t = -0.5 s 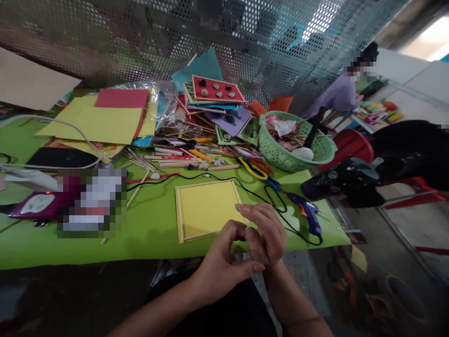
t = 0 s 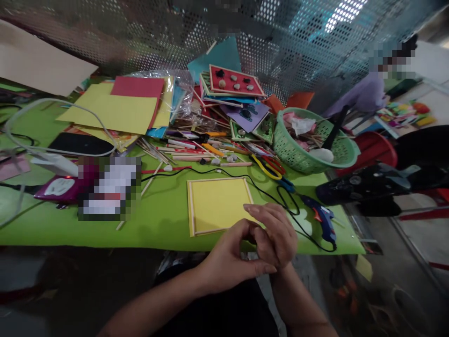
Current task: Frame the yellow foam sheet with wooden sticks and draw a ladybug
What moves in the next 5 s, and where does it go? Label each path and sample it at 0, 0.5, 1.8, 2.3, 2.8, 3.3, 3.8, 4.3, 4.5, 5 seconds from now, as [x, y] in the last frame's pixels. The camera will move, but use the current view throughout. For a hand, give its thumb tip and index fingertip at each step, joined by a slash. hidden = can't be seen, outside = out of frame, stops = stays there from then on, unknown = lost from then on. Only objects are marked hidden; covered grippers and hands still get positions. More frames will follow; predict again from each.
white marker pen: hidden hidden [178, 144] [185, 148] [233, 192] [245, 216] [271, 194] [268, 188] [268, 187] [270, 181]
black marker cap: hidden hidden hidden [168, 148] [208, 200] [217, 224] [186, 223] stops
left hand: [281, 271]/[264, 247] [270, 254]/[251, 235] [198, 199]/[199, 204] [180, 182]/[181, 174] [213, 201]/[213, 197] [223, 225]/[214, 228] [191, 226]/[191, 225] stops
right hand: [257, 225]/[252, 211] [245, 217]/[237, 198] [188, 147]/[185, 147] [192, 149]/[189, 148] [219, 195]/[218, 192] [231, 210]/[225, 220] [274, 186]/[264, 190] [276, 182]/[264, 182] [281, 182]/[266, 181] [288, 178]/[273, 179]

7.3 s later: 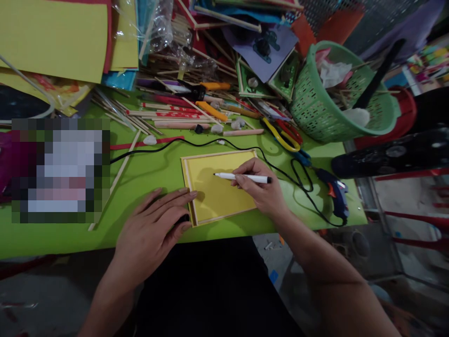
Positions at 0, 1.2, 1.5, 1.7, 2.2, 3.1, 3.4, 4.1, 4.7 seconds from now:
white marker pen: [243, 178] [243, 189] [246, 182] [245, 178] [243, 178] [246, 181] [250, 182] [254, 184] [255, 186]
right hand: [233, 175]/[237, 176] [232, 188]/[236, 191] [237, 180]/[238, 181] [236, 174]/[239, 175] [233, 175]/[237, 176] [234, 177]/[240, 179] [238, 179]/[242, 182] [244, 181]/[247, 185] [244, 183]/[249, 188]

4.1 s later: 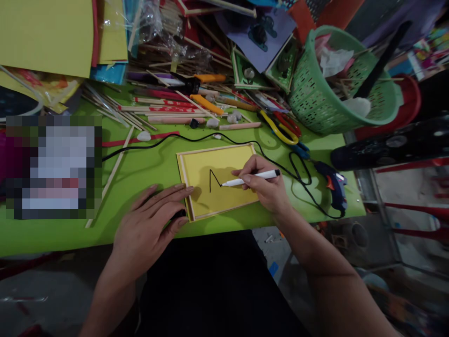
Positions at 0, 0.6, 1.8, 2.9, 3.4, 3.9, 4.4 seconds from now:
white marker pen: [250, 179] [251, 180] [250, 175] [240, 187] [239, 187] [251, 181] [251, 181]
right hand: [240, 176]/[243, 180] [240, 177]/[245, 182] [244, 174]/[243, 171] [224, 193]/[235, 187] [226, 190]/[235, 188] [239, 179]/[245, 180] [239, 180]/[246, 181]

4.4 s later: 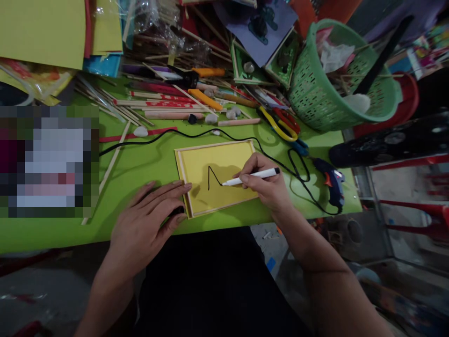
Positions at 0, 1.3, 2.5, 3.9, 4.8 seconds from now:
white marker pen: [250, 177] [251, 163] [240, 165] stops
right hand: [237, 177]/[245, 178] [243, 161]/[242, 156] [227, 164]/[234, 165] [225, 166]/[233, 167] [225, 167]/[233, 168]

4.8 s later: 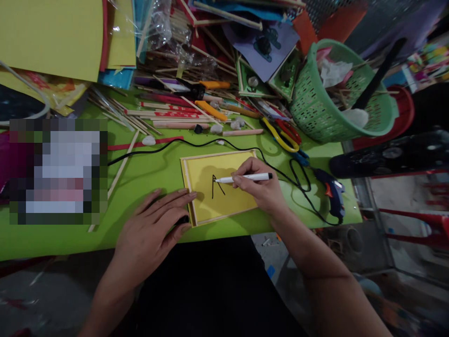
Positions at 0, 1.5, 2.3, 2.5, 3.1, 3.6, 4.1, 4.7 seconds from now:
right hand: [231, 178]/[237, 178] [231, 176]/[239, 178] [230, 185]/[238, 186] [230, 185]/[237, 186] [229, 187]/[237, 186] [232, 187]/[240, 186] [237, 182]/[244, 183] [232, 184]/[241, 184]

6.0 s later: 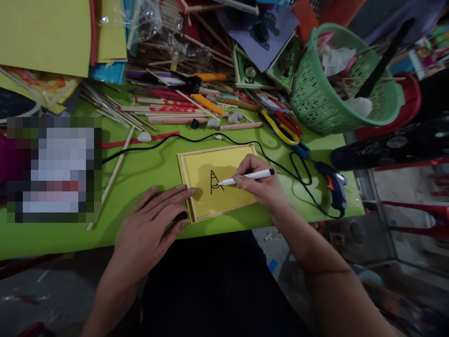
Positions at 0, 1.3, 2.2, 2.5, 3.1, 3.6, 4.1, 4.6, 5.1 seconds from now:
white marker pen: [246, 178] [247, 178] [266, 157] [261, 160] [250, 168] [246, 175] [249, 165] [244, 178] [246, 178]
black marker cap: [182, 216] [182, 216] [164, 163] [181, 151] [185, 148] [184, 148] [188, 147] [183, 152] [182, 152]
left hand: [189, 218]/[186, 216] [187, 218]/[186, 217] [170, 164]/[180, 162] [189, 153]/[183, 149] [192, 155]/[190, 151] [192, 155]/[190, 153] [193, 155]/[190, 153] [191, 160]/[189, 157] [193, 161]/[189, 156]
right hand: [230, 179]/[239, 178] [231, 177]/[240, 177] [261, 153]/[255, 152] [257, 154]/[251, 153] [242, 165]/[242, 163] [234, 174]/[241, 171] [242, 163]/[247, 160] [233, 178]/[241, 172] [232, 178]/[241, 175]

